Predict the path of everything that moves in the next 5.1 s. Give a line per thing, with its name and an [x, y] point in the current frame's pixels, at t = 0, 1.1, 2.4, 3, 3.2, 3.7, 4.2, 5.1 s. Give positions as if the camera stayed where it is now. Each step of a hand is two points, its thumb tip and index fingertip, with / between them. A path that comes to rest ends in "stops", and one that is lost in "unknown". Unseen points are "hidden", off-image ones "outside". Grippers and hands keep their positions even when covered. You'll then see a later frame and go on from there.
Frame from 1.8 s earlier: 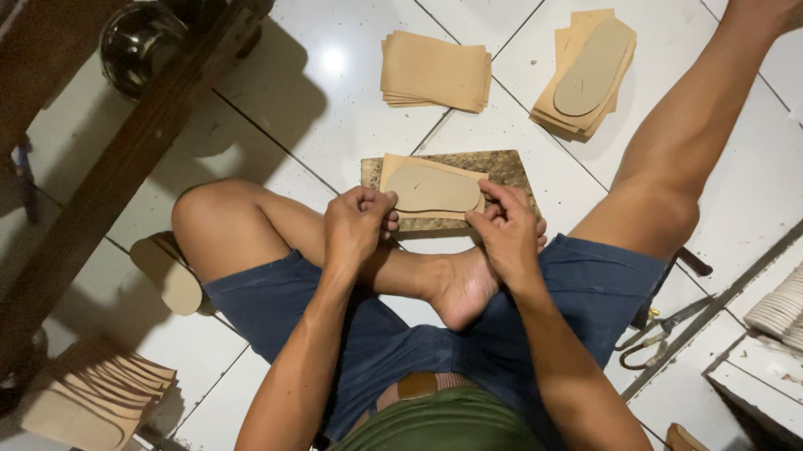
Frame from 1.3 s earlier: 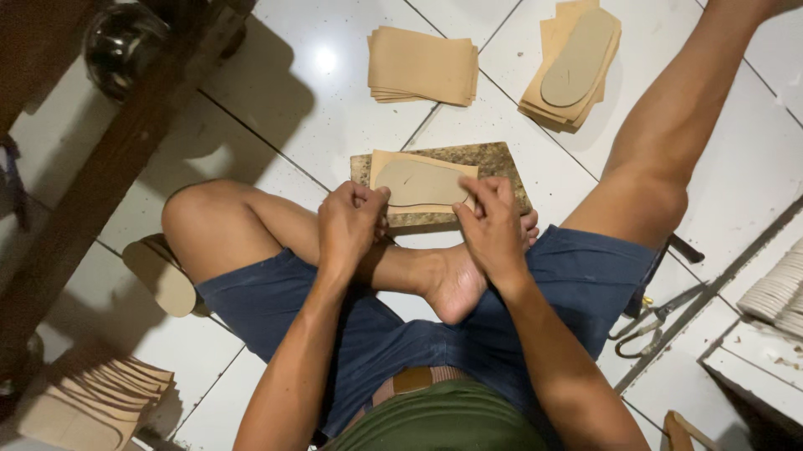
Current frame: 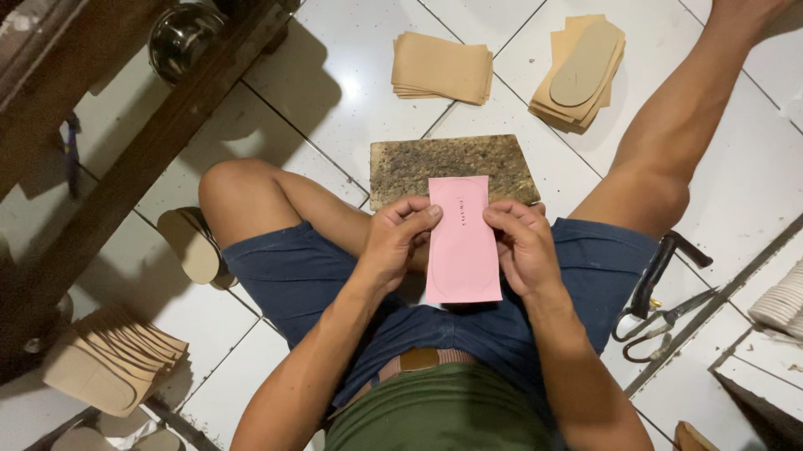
beige insole: hidden hidden hidden [463, 222] [456, 233] hidden hidden [477, 211]
pink sheet with tan backing: [462, 239] [460, 197] [468, 180] [462, 220] [457, 231] [460, 242] [461, 252] [475, 213]
left hand: [437, 211]/[440, 208] [396, 189]/[401, 187] [433, 223]/[441, 189] [439, 232]/[440, 210] [436, 220]/[440, 208] [422, 228]/[430, 210] [438, 229]/[442, 231] [466, 296]/[478, 276]
right hand: [492, 213]/[484, 213] [492, 193]/[500, 176] [527, 98]/[507, 76] [496, 218]/[493, 217] [489, 232]/[490, 232] [489, 227]/[484, 223] [495, 231]/[490, 232] [516, 219]/[496, 223]

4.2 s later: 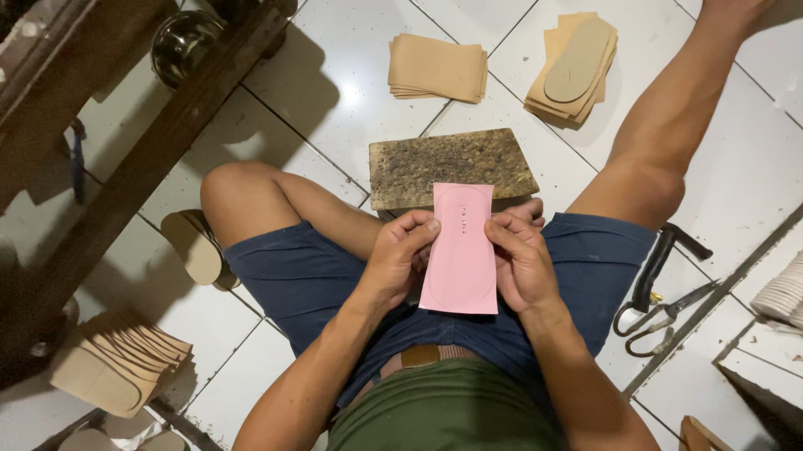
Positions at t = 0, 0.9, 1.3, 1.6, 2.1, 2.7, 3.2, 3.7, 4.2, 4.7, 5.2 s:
beige insole: hidden [476, 208] [473, 214] [482, 189] [580, 62] [575, 68] stops
pink sheet with tan backing: [460, 248] [474, 209] [475, 211] [484, 188] [577, 67] stops
beige insole: [191, 248] [191, 248] [191, 248] [191, 248] [191, 248] [183, 229] [162, 236] [239, 200] [340, 226] [395, 191] [369, 209]
pink sheet with tan backing: [438, 66] [438, 66] [438, 66] [438, 66] [438, 66] [438, 66] [423, 56] [424, 58] [435, 53] [449, 163] [445, 171]
left hand: [436, 224]/[440, 226] [464, 287]/[476, 266] [440, 231]/[437, 198] [430, 225]/[430, 198] [389, 208]/[391, 197] [200, 221]/[175, 214] [124, 251]/[113, 209] [201, 221]/[209, 158] [325, 193]/[341, 172] [396, 169]/[406, 137] [362, 174]/[365, 161]
right hand: [493, 225]/[488, 226] [514, 213]/[494, 217] [494, 234]/[489, 228] [511, 211]/[510, 204] [540, 117]/[578, 83] [461, 131]/[478, 90] [429, 81]/[434, 72] [421, 85]/[435, 81] [451, 27]/[454, 36] [493, 166]/[474, 168] [461, 202]/[456, 182]

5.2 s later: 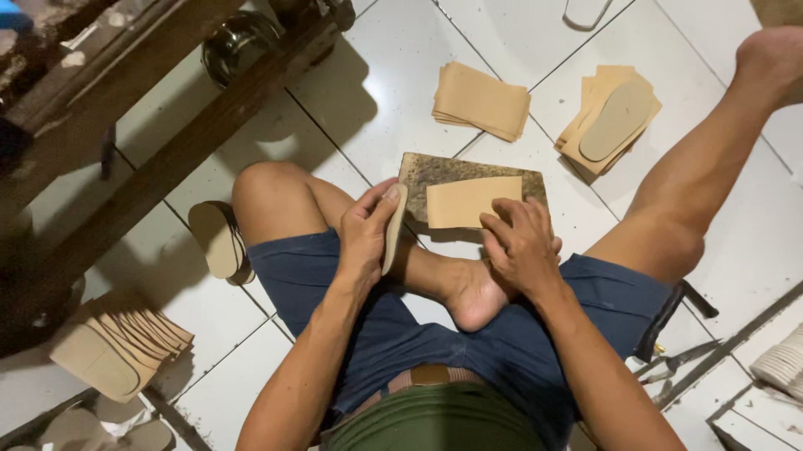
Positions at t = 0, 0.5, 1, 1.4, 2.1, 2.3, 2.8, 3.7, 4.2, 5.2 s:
beige insole: [394, 229] [393, 234] [452, 227] [478, 208] [476, 205] [476, 204] [468, 202] [474, 225] [478, 242] [476, 245]
pink sheet with tan backing: [473, 202] [474, 202] [478, 203] [478, 203] [478, 203] [478, 203] [473, 203] [481, 290] [470, 288] [466, 292]
left hand: [395, 196]/[398, 182] [387, 202]/[392, 192] [418, 205]/[421, 201] [439, 211]/[434, 221] [443, 208]/[437, 219] [445, 206]/[438, 218] [453, 221]/[440, 232] [459, 259]/[458, 248] [470, 294]/[462, 228] [458, 267]/[459, 256]
right hand: [487, 235]/[486, 216] [459, 249]/[467, 208] [478, 253]/[471, 238] [513, 215]/[522, 203] [509, 214]/[519, 202] [506, 216]/[517, 205] [479, 237]/[476, 194] [502, 259]/[496, 258] [490, 281]/[494, 275] [490, 274]/[499, 270]

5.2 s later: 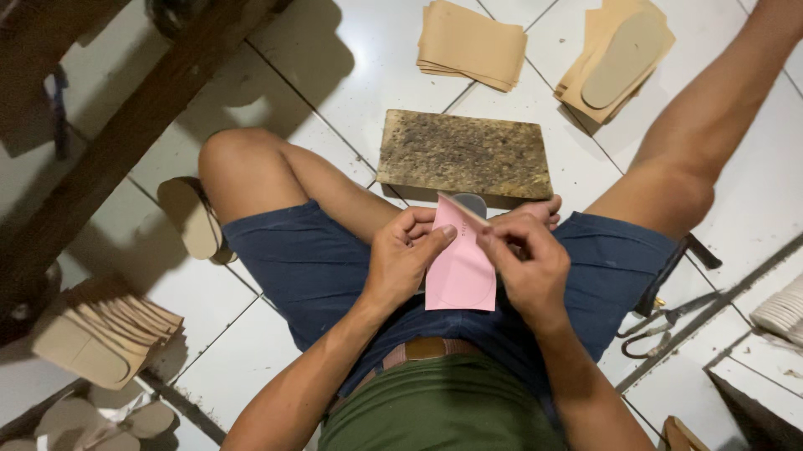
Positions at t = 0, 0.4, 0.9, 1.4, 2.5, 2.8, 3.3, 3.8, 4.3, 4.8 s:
beige insole: [469, 207] hidden hidden hidden hidden [458, 193] [464, 195] [622, 56] stops
pink sheet with tan backing: [460, 257] [465, 256] [464, 234] [455, 176] [480, 168] [457, 192] [464, 195] [619, 57] stops
beige insole: [188, 218] [188, 218] [188, 218] [188, 218] [188, 218] [188, 218] [188, 218] [188, 218] [188, 218] [173, 193]
pink sheet with tan backing: [472, 44] [472, 44] [472, 44] [472, 44] [472, 44] [472, 44] [472, 44] [472, 44] [459, 31] [448, 32]
left hand: [451, 232]/[451, 219] [436, 215]/[440, 218] [453, 215]/[448, 179] [438, 214]/[455, 175] [448, 205]/[464, 175] [441, 164]/[437, 130] [466, 199]/[468, 179] [380, 182]/[381, 164] [162, 183]/[149, 169] [194, 184]/[169, 194]
right hand: [485, 237]/[494, 232] [493, 231]/[490, 230] [480, 245]/[498, 203] [484, 171]/[490, 159] [594, 82]/[537, 71] [496, 214]/[499, 195] [499, 228]/[498, 219] [627, 82]/[682, 63] [471, 51]/[473, 23] [456, 43]/[457, 32]

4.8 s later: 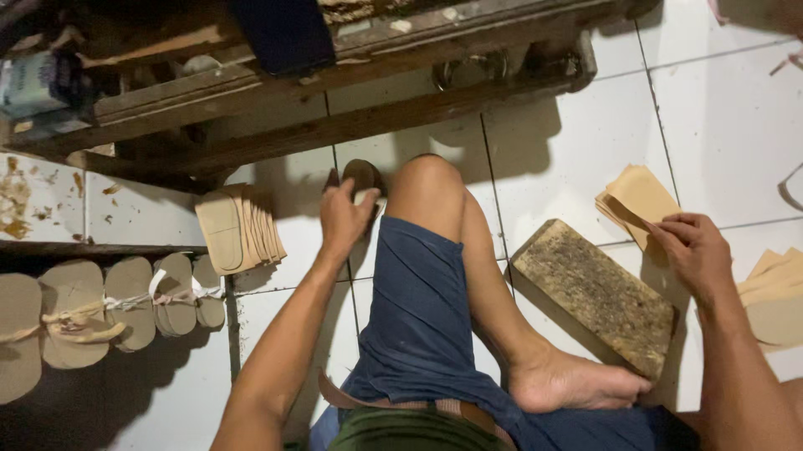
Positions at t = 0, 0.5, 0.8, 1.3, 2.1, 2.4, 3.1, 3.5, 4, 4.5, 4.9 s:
beige insole: [360, 183] [405, 238] [541, 284] [559, 314] [602, 306] [602, 304] hidden hidden hidden hidden hidden
pink sheet with tan backing: [641, 203] [636, 256] [592, 292] [604, 302] [604, 302] [604, 302] [598, 365] [596, 362] [599, 350] [615, 363] [583, 365]
left hand: [379, 186]/[356, 181] [415, 203]/[428, 189] [564, 268]/[579, 259] [558, 290]/[548, 273] [572, 289]/[558, 294] [572, 290]/[551, 284] [588, 333]/[591, 329] [574, 365]/[585, 332] [569, 365]/[584, 335] [579, 378]/[602, 344] [580, 327]/[581, 324]
right hand: [652, 221]/[657, 213] [677, 277]/[671, 264] [628, 334]/[634, 318] [573, 353]/[574, 338] [619, 342]/[643, 331] [617, 343]/[630, 327] [627, 362]/[624, 357] [634, 367]/[629, 359] [620, 360]/[632, 364] [640, 369]/[651, 371] [621, 366]/[623, 354]

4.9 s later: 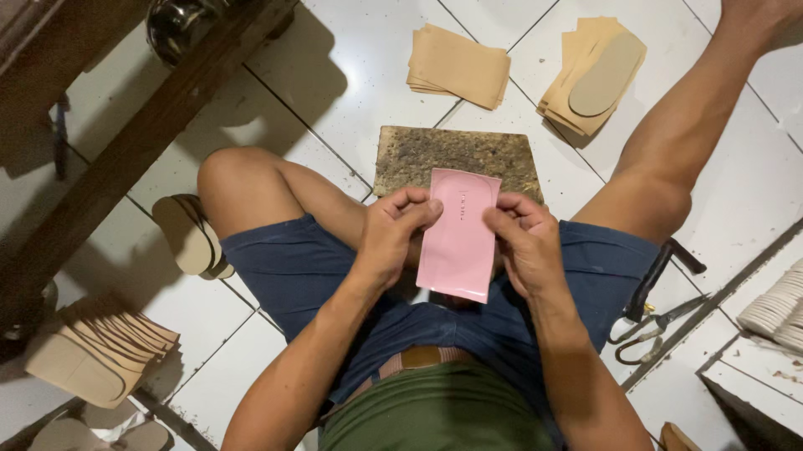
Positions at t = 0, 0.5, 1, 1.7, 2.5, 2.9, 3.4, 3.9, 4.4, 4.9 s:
beige insole: hidden hidden hidden hidden hidden hidden hidden [484, 198] [488, 226] hidden
pink sheet with tan backing: [459, 234] [451, 244] [455, 248] [454, 171] [464, 181] [467, 151] [467, 155] [488, 194] [497, 223] [477, 259]
left hand: [438, 204]/[439, 202] [441, 206]/[442, 181] [456, 247]/[453, 190] [442, 212]/[434, 180] [434, 189]/[439, 186] [420, 238]/[431, 203] [423, 212]/[443, 178] [464, 232]/[459, 208] [467, 216]/[467, 204] [454, 229]/[458, 229]
right hand: [487, 213]/[486, 201] [473, 218]/[475, 213] [476, 221]/[483, 221] [488, 182]/[516, 143] [484, 203]/[478, 203] [416, 225]/[415, 183] [552, 67]/[536, 48] [512, 211]/[506, 207] [504, 244]/[512, 243] [511, 238]/[505, 230]

